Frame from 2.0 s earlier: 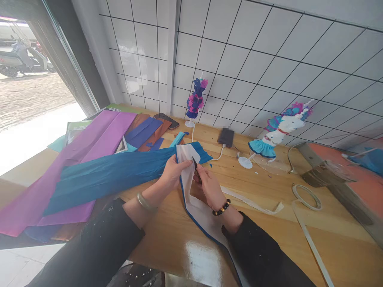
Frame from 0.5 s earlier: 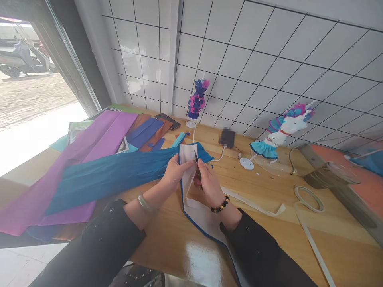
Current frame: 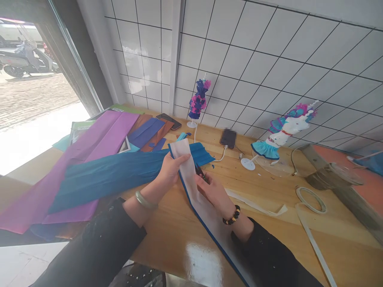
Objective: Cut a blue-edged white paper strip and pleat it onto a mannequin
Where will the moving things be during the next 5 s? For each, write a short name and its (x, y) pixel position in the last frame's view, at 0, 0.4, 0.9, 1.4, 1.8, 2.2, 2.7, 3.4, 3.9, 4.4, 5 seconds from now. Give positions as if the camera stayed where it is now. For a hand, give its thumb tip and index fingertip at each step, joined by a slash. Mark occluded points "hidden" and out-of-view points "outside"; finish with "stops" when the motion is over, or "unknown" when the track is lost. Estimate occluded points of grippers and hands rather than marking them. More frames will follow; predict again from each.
wide white paper strip with blue edge: (208, 215) (219, 227) (233, 235) (230, 227) (225, 230) (225, 231) (222, 231) (219, 235) (219, 235) (217, 235) (215, 230)
black and yellow thread snips: (200, 173) (217, 199) (231, 209) (208, 172) (215, 168) (215, 186) (206, 189) (203, 186) (203, 186) (200, 184) (200, 179)
left hand: (191, 155)/(185, 152) (189, 154)/(186, 149) (195, 175)/(195, 172) (192, 172)/(192, 174) (193, 172)/(191, 174) (194, 172)/(191, 176) (193, 180)/(196, 175) (193, 181)/(199, 174) (194, 177)/(201, 170) (194, 172)/(201, 167) (191, 163)/(194, 159)
right hand: (194, 176)/(199, 181) (207, 207)/(211, 199) (223, 214)/(226, 210) (201, 182)/(199, 171) (207, 177)/(202, 168) (215, 178)/(212, 190) (208, 186)/(206, 193) (205, 185)/(203, 191) (203, 184)/(199, 189) (200, 184)/(198, 189) (203, 178)/(199, 186)

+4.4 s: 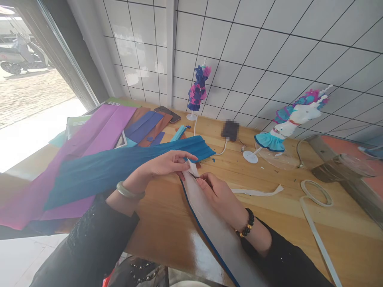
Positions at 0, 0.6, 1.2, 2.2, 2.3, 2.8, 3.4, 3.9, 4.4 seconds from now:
wide white paper strip with blue edge: (215, 231) (213, 226) (210, 223) (211, 224) stops
black and yellow thread snips: (199, 179) (198, 174) (195, 171) (198, 170) (198, 170) (197, 170) (196, 169) stops
left hand: (192, 166)/(200, 161) (189, 157)/(193, 153) (188, 155)/(187, 156) (190, 169)/(196, 158) (189, 169)/(196, 158) (190, 170)/(196, 158) (190, 170)/(197, 158) (190, 173)/(198, 159) (191, 175)/(199, 161)
right hand: (199, 179)/(197, 184) (201, 173)/(198, 181) (198, 171)/(195, 178) (199, 168)/(199, 181) (199, 168)/(199, 181) (198, 167)/(197, 180) (197, 167)/(197, 180) stops

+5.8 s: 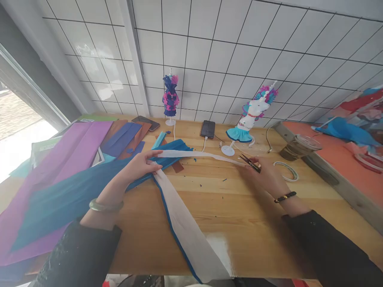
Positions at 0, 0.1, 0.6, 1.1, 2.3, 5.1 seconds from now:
wide white paper strip with blue edge: (186, 227) (185, 228) (182, 225) (179, 219) (209, 182) (198, 176)
black and yellow thread snips: (251, 163) (241, 169) (246, 173) stops
narrow white paper offcut: (206, 155) (208, 157) (214, 157) stops
left hand: (162, 166)/(163, 152) (162, 166)/(163, 152) (155, 160)/(157, 142) (150, 154)/(146, 136) (148, 154)/(144, 140) unknown
right hand: (245, 168)/(247, 161) (239, 172)/(241, 166) (196, 196)/(195, 183) (196, 260)/(184, 246) (253, 221)/(249, 205) (266, 230)/(260, 221)

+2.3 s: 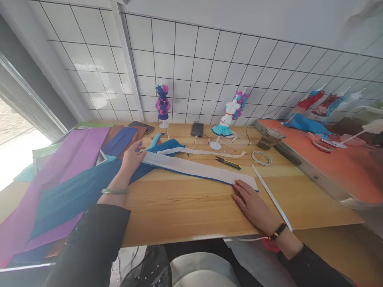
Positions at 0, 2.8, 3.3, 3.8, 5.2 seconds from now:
wide white paper strip with blue edge: (200, 170) (191, 166) (191, 166) (182, 167) (203, 157)
right hand: (236, 196)/(233, 185) (246, 200)/(241, 194) (196, 159)/(191, 156) (184, 162)/(182, 165) (193, 139)/(194, 133)

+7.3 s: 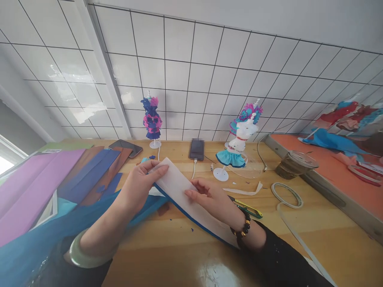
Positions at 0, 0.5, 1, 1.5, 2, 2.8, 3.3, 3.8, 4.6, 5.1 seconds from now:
wide white paper strip with blue edge: (199, 207) (189, 191) (179, 177) (184, 175) (197, 177) (182, 207) (197, 190) (227, 198) (254, 222) (257, 225)
left hand: (168, 167)/(167, 170) (139, 148)/(139, 150) (105, 139)/(102, 140) (98, 138)/(93, 141) (122, 147)/(120, 143) (124, 149)/(123, 147) (132, 151)/(131, 149) (163, 168)/(160, 166) (193, 199)/(186, 199) (193, 208)/(192, 211)
right hand: (187, 190)/(185, 192) (193, 187)/(195, 193) (203, 178)/(202, 183) (226, 177)/(224, 182) (274, 193)/(266, 190) (245, 286)/(223, 260) (297, 236)/(286, 217) (324, 233)/(317, 222) (275, 159)/(275, 146) (247, 115)/(242, 118)

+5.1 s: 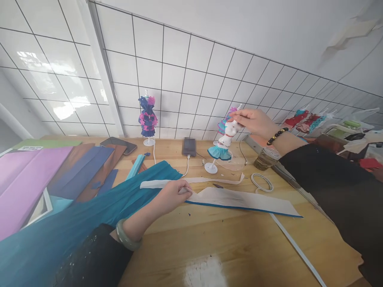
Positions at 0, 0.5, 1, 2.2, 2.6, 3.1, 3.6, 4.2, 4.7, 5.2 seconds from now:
wide white paper strip with blue edge: (242, 200) (251, 214) (251, 217) (246, 217) (265, 209) (251, 213) (269, 213) (268, 206) (256, 207) (257, 208)
small white mannequin with turquoise skirt: (224, 143) (220, 156) (212, 169) (208, 169) (207, 168) (207, 168) (208, 166) (207, 166) (200, 165) (202, 165)
left hand: (192, 194)/(191, 196) (217, 253)/(226, 259) (222, 264)/(229, 269) (214, 223)/(215, 227) (216, 209)/(215, 213) (204, 181)/(199, 169) (217, 172)/(209, 157) (220, 171)/(215, 160) (212, 168)/(203, 153) (211, 171)/(206, 152)
right hand: (234, 117)/(230, 119) (226, 118)/(226, 126) (222, 139)/(233, 144) (235, 145)/(228, 128) (216, 214)/(210, 196) (224, 199)/(226, 204) (236, 187)/(235, 192) (229, 180)/(229, 185) (223, 177)/(221, 179) (223, 181)/(220, 187)

